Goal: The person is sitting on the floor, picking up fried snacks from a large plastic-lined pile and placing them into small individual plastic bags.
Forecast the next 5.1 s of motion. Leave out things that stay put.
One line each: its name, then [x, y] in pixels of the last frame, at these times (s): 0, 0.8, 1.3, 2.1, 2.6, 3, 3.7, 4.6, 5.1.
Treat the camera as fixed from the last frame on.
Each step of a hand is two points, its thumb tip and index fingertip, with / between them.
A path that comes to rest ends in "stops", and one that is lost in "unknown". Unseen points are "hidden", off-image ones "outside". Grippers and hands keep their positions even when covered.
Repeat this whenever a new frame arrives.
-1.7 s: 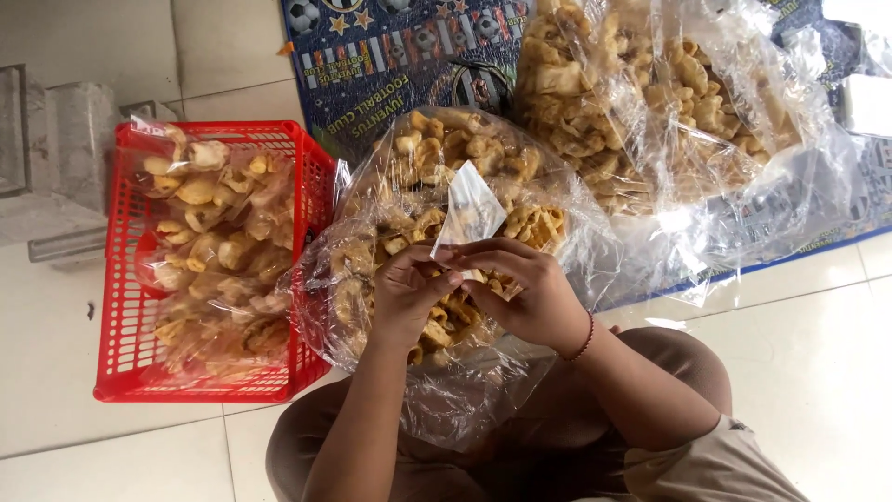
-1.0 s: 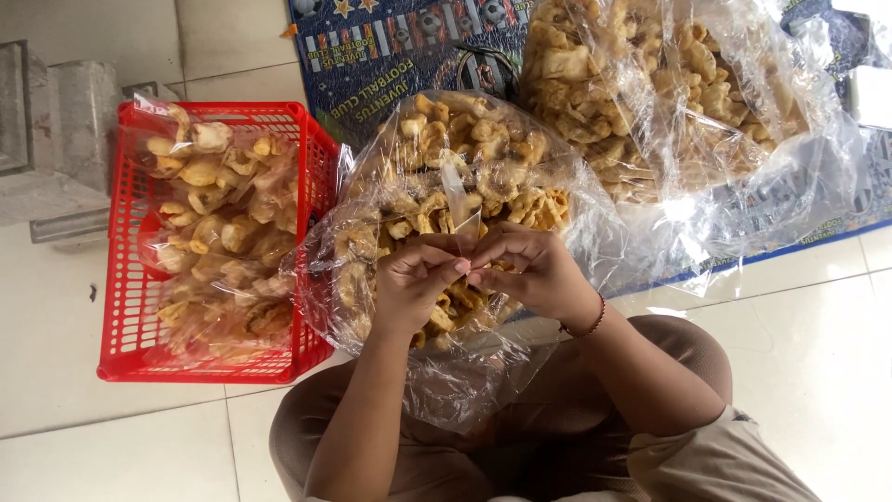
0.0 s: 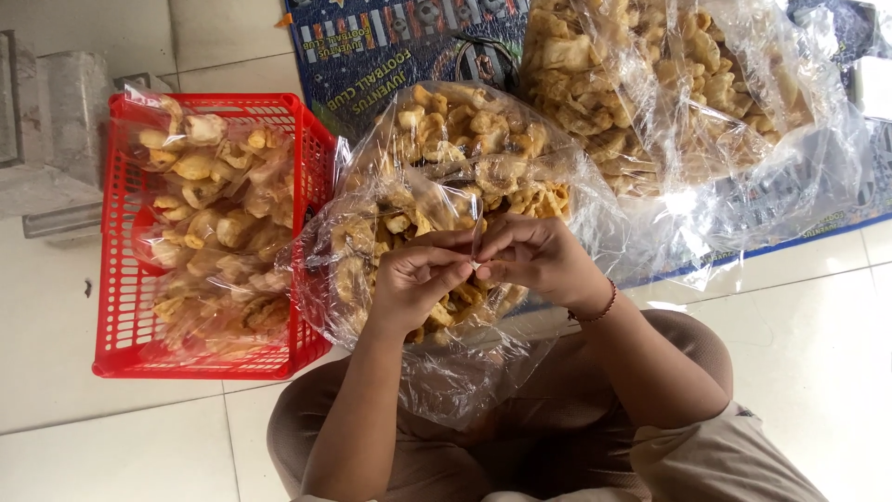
small clear plastic bag: [463, 216] [467, 219] [466, 221] [466, 220] [466, 219] [465, 217] [465, 218] [484, 235] [493, 223]

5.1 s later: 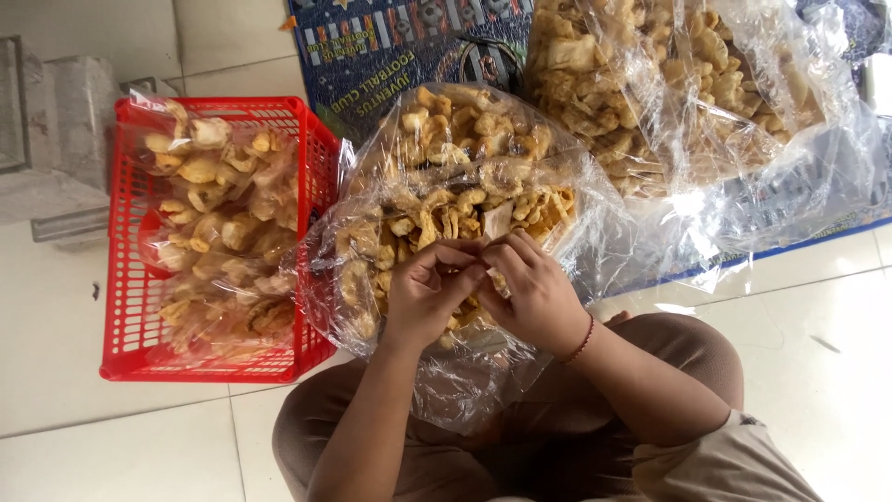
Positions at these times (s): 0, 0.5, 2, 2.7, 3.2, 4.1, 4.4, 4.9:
small clear plastic bag: [498, 226] [510, 206] [397, 227] [480, 223] [442, 265] [441, 260] [432, 255] [414, 244]
left hand: [478, 268]/[476, 262] [480, 258]/[476, 256] [471, 309]/[452, 280] [475, 265]/[458, 253] [358, 220]/[373, 190] [442, 253]/[405, 188] [429, 241]/[359, 184] [398, 226]/[373, 200]
right hand: [477, 270]/[483, 270] [485, 265]/[492, 261] [457, 310]/[454, 257] [486, 252]/[459, 207] [456, 315]/[431, 272] [454, 328]/[435, 251] [451, 322]/[441, 246] [472, 291]/[457, 243]

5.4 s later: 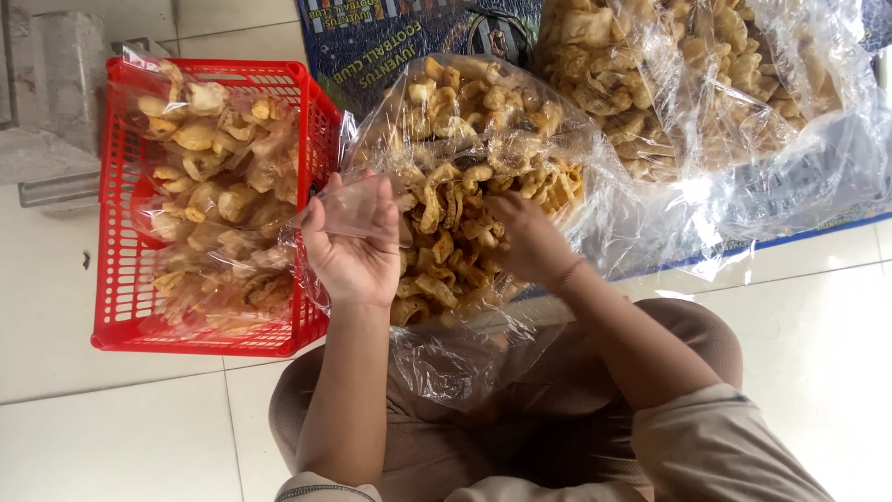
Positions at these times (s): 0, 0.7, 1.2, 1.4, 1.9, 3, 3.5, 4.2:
small clear plastic bag: [355, 212] [355, 214] [356, 213] [359, 214] [407, 214] [366, 204] stops
small curled fried snack: hidden hidden [521, 197] [525, 184] [473, 228] [355, 201] stops
left hand: [312, 202]/[335, 178] [310, 204]/[335, 173] [313, 203]/[339, 172] [320, 202]/[345, 172] [373, 203]/[337, 173] [317, 202]/[294, 175] [308, 198]/[295, 174] [308, 202]/[306, 170]
right hand: [483, 249]/[478, 208] [470, 239]/[471, 180] [498, 205]/[496, 164] [509, 194]/[515, 169] [494, 225]/[490, 223] [497, 220]/[484, 215] [464, 246]/[452, 243] [511, 237]/[509, 227]

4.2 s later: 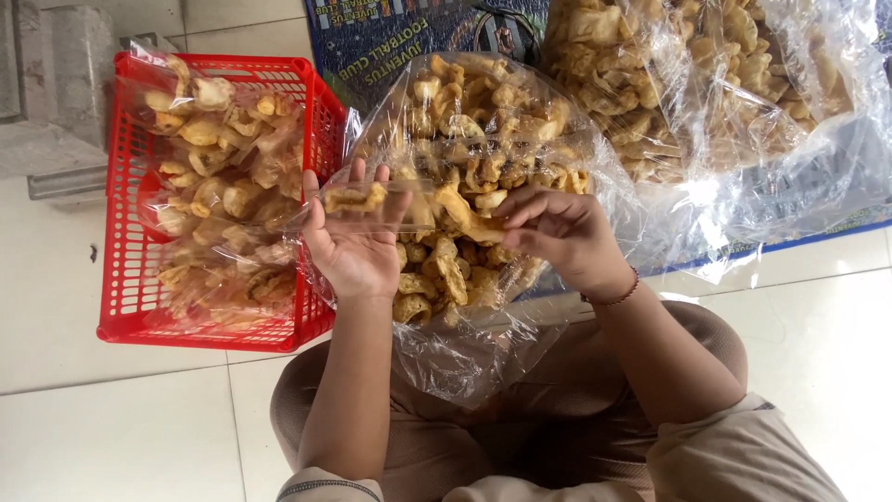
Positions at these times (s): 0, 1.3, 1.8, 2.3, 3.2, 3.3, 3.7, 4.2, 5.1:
small clear plastic bag: [365, 205] [410, 227] [413, 231] [398, 224] [365, 213] [362, 212] [365, 214] [386, 216] [367, 213]
small curled fried snack: [354, 199] [398, 206] [408, 209] [390, 207] [354, 199] [351, 199] [352, 200] [369, 198] [354, 199]
long curved fried snack: [468, 216] [403, 228] [408, 234] [390, 234] [355, 222] [354, 223] [357, 223] [381, 223] [358, 223]
pale oblong fried snack: hidden hidden hidden hidden [443, 257] [445, 240] [452, 237] [444, 247] [480, 215]
left hand: [311, 200]/[309, 169] [367, 203]/[364, 169] [369, 203]/[381, 168] [344, 196]/[361, 162] [296, 203]/[326, 169] [296, 202]/[326, 169] [299, 201]/[325, 168] [320, 198]/[331, 165] [298, 201]/[319, 171]
right hand: [513, 238]/[511, 227] [440, 318]/[430, 256] [442, 323]/[429, 268] [456, 321]/[433, 276] [465, 242]/[444, 231] [459, 253]/[433, 242] [477, 239]/[464, 227] [480, 252]/[477, 232] [494, 240]/[490, 194]

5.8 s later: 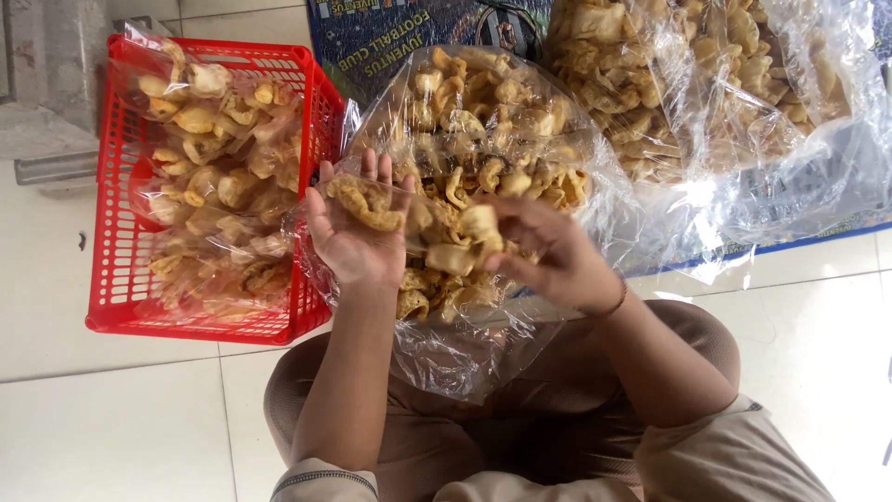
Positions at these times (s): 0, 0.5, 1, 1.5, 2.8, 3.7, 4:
small clear plastic bag: [379, 208] [405, 208] [414, 205] [429, 205] [498, 227] [215, 320] [231, 248]
small curled fried snack: [362, 190] [377, 186] [386, 183] [401, 183] hidden hidden hidden
long curved fried snack: [371, 215] [388, 218] [389, 202] [399, 200] hidden hidden hidden
round curled fried snack: [479, 224] [459, 216] [461, 208] [454, 207] hidden hidden hidden
left hand: [306, 194]/[324, 160] [354, 189]/[335, 153] [395, 197]/[340, 153] [421, 202]/[365, 157] [467, 235]/[513, 255] [191, 335]/[202, 343] [222, 251]/[219, 254]
right hand: [478, 257]/[469, 209] [482, 240]/[494, 220] [489, 222]/[490, 211] [488, 221]/[481, 215] [525, 206]/[513, 226] [549, 360]/[559, 349] [598, 377]/[602, 369]

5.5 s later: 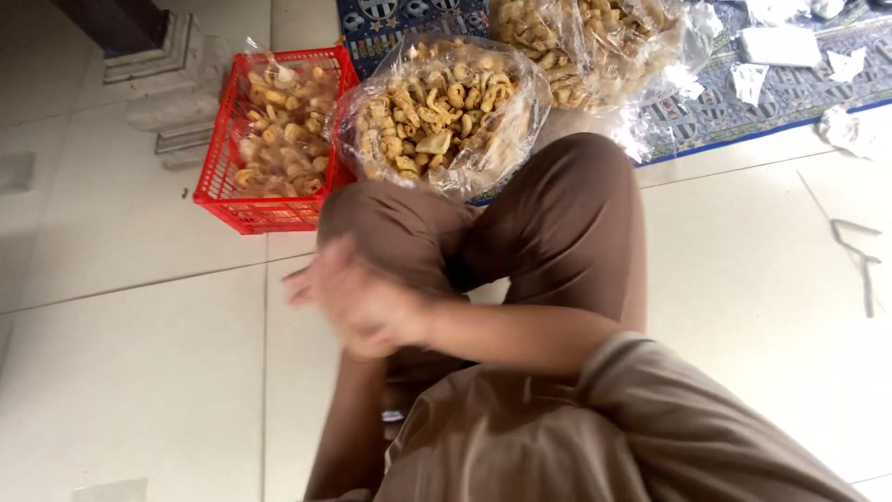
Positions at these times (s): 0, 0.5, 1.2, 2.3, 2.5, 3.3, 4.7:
small clear plastic bag: hidden hidden [567, 174] [556, 152] [560, 147] [518, 94] [349, 115]
left hand: [365, 296]/[342, 251] [84, 310]/[145, 334] [317, 257]/[297, 245] [307, 259]/[289, 248] [308, 258]/[289, 248] [443, 116]/[419, 94] [367, 130]/[331, 119]
right hand: [369, 290]/[339, 247] [448, 241]/[441, 213] [553, 204]/[583, 168] [566, 117]/[575, 120] [578, 110]/[568, 103] [529, 50]/[534, 45] [378, 112]/[372, 113]

